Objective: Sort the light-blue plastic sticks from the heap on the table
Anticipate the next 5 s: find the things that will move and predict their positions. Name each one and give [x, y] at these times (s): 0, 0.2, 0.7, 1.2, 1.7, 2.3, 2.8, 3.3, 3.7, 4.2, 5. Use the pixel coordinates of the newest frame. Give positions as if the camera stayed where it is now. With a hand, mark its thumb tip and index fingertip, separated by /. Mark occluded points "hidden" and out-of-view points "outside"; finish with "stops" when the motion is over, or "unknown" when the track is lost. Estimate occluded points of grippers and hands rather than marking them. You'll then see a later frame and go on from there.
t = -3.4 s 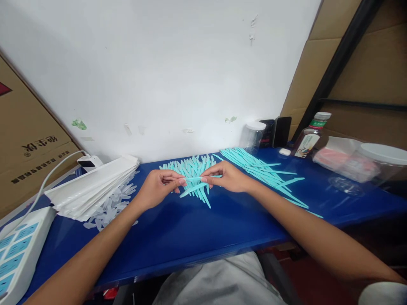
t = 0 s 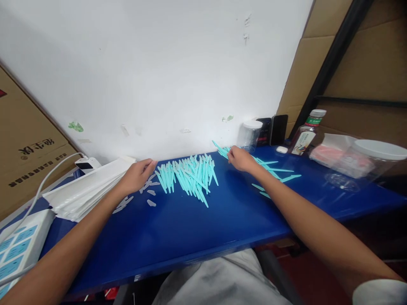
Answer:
light-blue plastic stick: [222, 150] [209, 150] [200, 160] [197, 166] [196, 163] [196, 165] [204, 158] hidden hidden hidden hidden
light-blue plastic stick: hidden hidden hidden hidden hidden hidden hidden hidden hidden [219, 145] [198, 165]
small translucent plastic cap: [155, 163] [174, 159] [178, 166] [179, 169] [178, 166] [179, 168] [192, 159] hidden hidden hidden hidden
small translucent plastic cap: hidden hidden [182, 195] [182, 195] [182, 195] [182, 195] [182, 195] [182, 195] [180, 194] [175, 178] [177, 170]
left hand: [160, 163]/[152, 174] [175, 157]/[173, 168] [177, 170]/[180, 170] [179, 167]/[178, 173] [175, 162]/[174, 183] [177, 164]/[175, 185] [177, 165]/[182, 171] [183, 185]/[180, 189] [185, 194]/[180, 196] [178, 179]/[175, 182] [177, 174]/[174, 172]
right hand: [229, 155]/[229, 158] [218, 152]/[219, 157] [212, 157]/[215, 161] [210, 161]/[211, 165] [211, 155]/[210, 161] [209, 157]/[208, 163] [213, 152]/[215, 158] [228, 151]/[230, 155] [238, 161]/[243, 160] [228, 149]/[230, 153] [213, 160]/[214, 165]

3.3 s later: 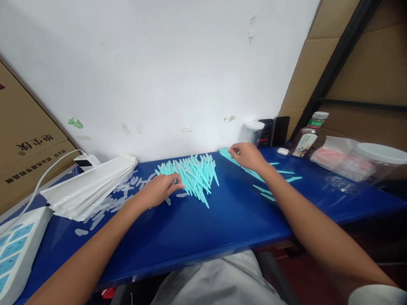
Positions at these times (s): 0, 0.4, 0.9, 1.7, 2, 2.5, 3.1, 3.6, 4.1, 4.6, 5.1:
light-blue plastic stick: hidden hidden [221, 145] [199, 165] [197, 166] [197, 166] [197, 166] [196, 168] [198, 167] hidden hidden
small translucent plastic cap: [181, 195] [181, 195] [175, 177] [178, 170] [176, 171] [176, 171] [177, 171] [179, 172] [182, 173] hidden hidden
left hand: [184, 185]/[180, 189] [185, 194]/[180, 196] [178, 179]/[175, 182] [177, 174]/[174, 171] [176, 173]/[170, 172] [176, 174]/[169, 173] [175, 175]/[169, 172] [176, 177]/[171, 174] [181, 176]/[175, 174] [166, 187]/[162, 192] [175, 202]/[171, 202]
right hand: [229, 151]/[231, 156] [239, 162]/[244, 161] [230, 149]/[231, 154] [215, 161]/[215, 166] [215, 159]/[212, 163] [213, 159]/[210, 162] [213, 157]/[211, 161] [210, 160]/[207, 165] [210, 158]/[207, 164] [209, 162]/[210, 167] [242, 150]/[243, 152]

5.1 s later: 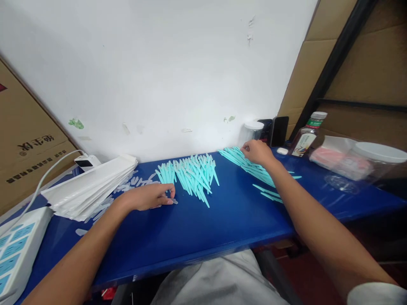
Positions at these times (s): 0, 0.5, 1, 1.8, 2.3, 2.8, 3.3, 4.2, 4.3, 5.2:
light-blue plastic stick: hidden hidden [220, 151] [197, 162] [195, 167] hidden hidden hidden hidden hidden
pair of light-blue plastic sticks: hidden hidden hidden hidden hidden hidden hidden [228, 157] [228, 157] [220, 147]
small translucent plastic cap: [173, 200] [173, 185] [173, 175] [177, 173] [180, 175] hidden hidden hidden hidden hidden
left hand: [176, 201]/[172, 201] [175, 185]/[170, 190] [174, 175]/[169, 180] [177, 176]/[170, 184] [180, 175]/[177, 187] [155, 187]/[150, 188] [160, 193]/[155, 193] [164, 181]/[162, 185] [164, 181]/[161, 186] [174, 172]/[170, 176]
right hand: [241, 150]/[243, 152] [235, 160]/[238, 163] [226, 141]/[226, 145] [219, 149]/[215, 155] [214, 155]/[210, 160] [210, 163]/[207, 163] [237, 147]/[237, 150] [233, 159]/[238, 164] [234, 157]/[238, 163] [227, 153]/[229, 156]

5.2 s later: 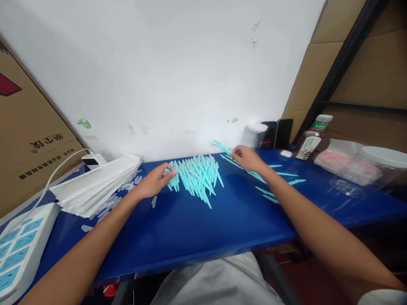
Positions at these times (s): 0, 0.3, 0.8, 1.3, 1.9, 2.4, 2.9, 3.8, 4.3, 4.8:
pair of light-blue plastic sticks: [223, 148] [209, 154] [198, 164] [196, 164] [200, 158] [200, 159] [198, 162] [196, 162] [196, 163] [196, 170]
small translucent plastic cap: [174, 172] [170, 162] [176, 164] [178, 165] [179, 165] [180, 166] [180, 167] [178, 167] [179, 167] hidden
left hand: [177, 172]/[173, 176] [174, 161]/[172, 167] [176, 161]/[177, 167] [179, 162]/[178, 168] [180, 165]/[177, 170] [181, 165]/[181, 169] [178, 166]/[180, 171] [176, 167]/[179, 172] [175, 168]/[178, 174] [180, 174]/[182, 181]
right hand: [230, 154]/[232, 157] [219, 158]/[221, 164] [210, 170]/[213, 172] [209, 170]/[212, 173] [211, 159]/[214, 163] [213, 158]/[215, 158] [215, 161]/[213, 159] [216, 161]/[213, 160] [215, 161]/[212, 160] [211, 168]/[207, 168]

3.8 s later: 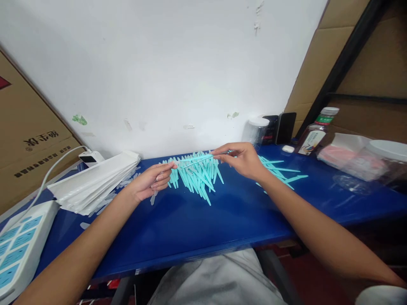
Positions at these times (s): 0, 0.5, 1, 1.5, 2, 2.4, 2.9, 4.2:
pair of light-blue plastic sticks: [195, 158] [195, 159] [195, 166] [193, 160] [191, 167] [191, 168] [192, 170] [198, 179]
left hand: [175, 164]/[178, 169] [174, 164]/[176, 171] [178, 171]/[181, 178] [174, 159]/[172, 165] [176, 161]/[178, 170] [182, 173]/[175, 178] [184, 178]/[178, 181] [191, 187]/[195, 186]
right hand: [215, 157]/[212, 156] [215, 158]/[211, 156] [210, 165]/[206, 164] [209, 159]/[209, 156] [207, 164]/[205, 162] [207, 164]/[205, 163] [207, 166]/[205, 165] [201, 178]/[199, 178]

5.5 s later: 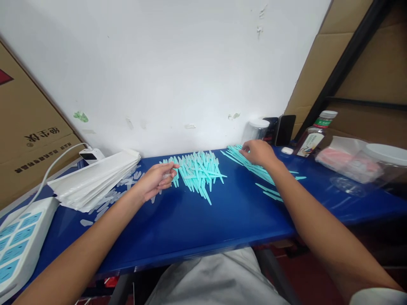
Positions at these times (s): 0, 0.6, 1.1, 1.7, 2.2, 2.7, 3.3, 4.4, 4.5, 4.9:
small bunch of light-blue plastic sticks: hidden hidden [239, 147] [213, 149] [208, 160] [204, 165] stops
left hand: [175, 163]/[179, 168] [172, 166]/[170, 179] [179, 166]/[182, 175] [176, 163]/[179, 170] [178, 161]/[177, 166] [175, 160]/[176, 165] [178, 165]/[180, 161] stops
right hand: [240, 151]/[244, 152] [234, 160]/[243, 163] [245, 146]/[247, 150] [224, 151]/[233, 160] [220, 160]/[229, 167] [218, 163]/[227, 171] stops

